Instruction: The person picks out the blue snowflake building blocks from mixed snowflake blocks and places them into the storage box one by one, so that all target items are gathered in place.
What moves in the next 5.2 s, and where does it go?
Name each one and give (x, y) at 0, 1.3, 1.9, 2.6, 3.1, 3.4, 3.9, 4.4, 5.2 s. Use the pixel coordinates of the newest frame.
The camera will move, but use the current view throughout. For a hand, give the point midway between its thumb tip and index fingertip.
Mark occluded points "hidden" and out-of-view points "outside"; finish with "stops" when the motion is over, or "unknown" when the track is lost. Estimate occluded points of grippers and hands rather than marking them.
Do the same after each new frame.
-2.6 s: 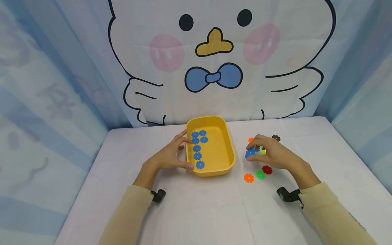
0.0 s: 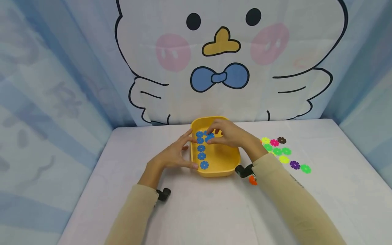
blue snowflake block: (210, 138) (210, 147) stops
right hand: (208, 139) (207, 149) (207, 145) (238, 145) (253, 152) (254, 154) (254, 158) (253, 160) (251, 161)

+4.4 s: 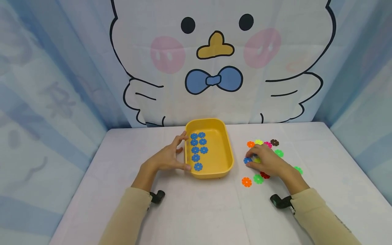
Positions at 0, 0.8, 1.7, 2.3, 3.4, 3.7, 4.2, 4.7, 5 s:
blue snowflake block: (248, 161) (249, 161) (247, 155) (239, 140) (216, 141) (213, 144) (208, 150) (207, 155) (207, 157)
right hand: (246, 161) (244, 163) (243, 158) (236, 143) (213, 144) (210, 146) (206, 153) (205, 158) (205, 160)

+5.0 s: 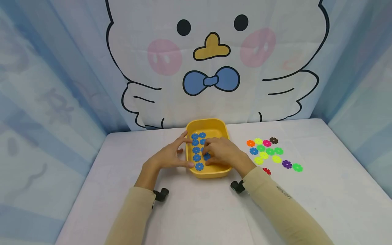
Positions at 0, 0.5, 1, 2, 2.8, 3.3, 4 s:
right hand: (205, 160) (204, 160) (204, 152) (232, 142) (245, 145) (250, 148) (250, 150)

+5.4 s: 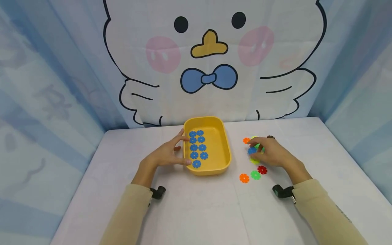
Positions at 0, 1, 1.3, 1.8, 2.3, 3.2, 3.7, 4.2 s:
blue snowflake block: (252, 150) (239, 143) (230, 145) (219, 146) (211, 150) (205, 161) stops
right hand: (250, 151) (237, 143) (228, 145) (217, 146) (209, 150) (203, 161) stops

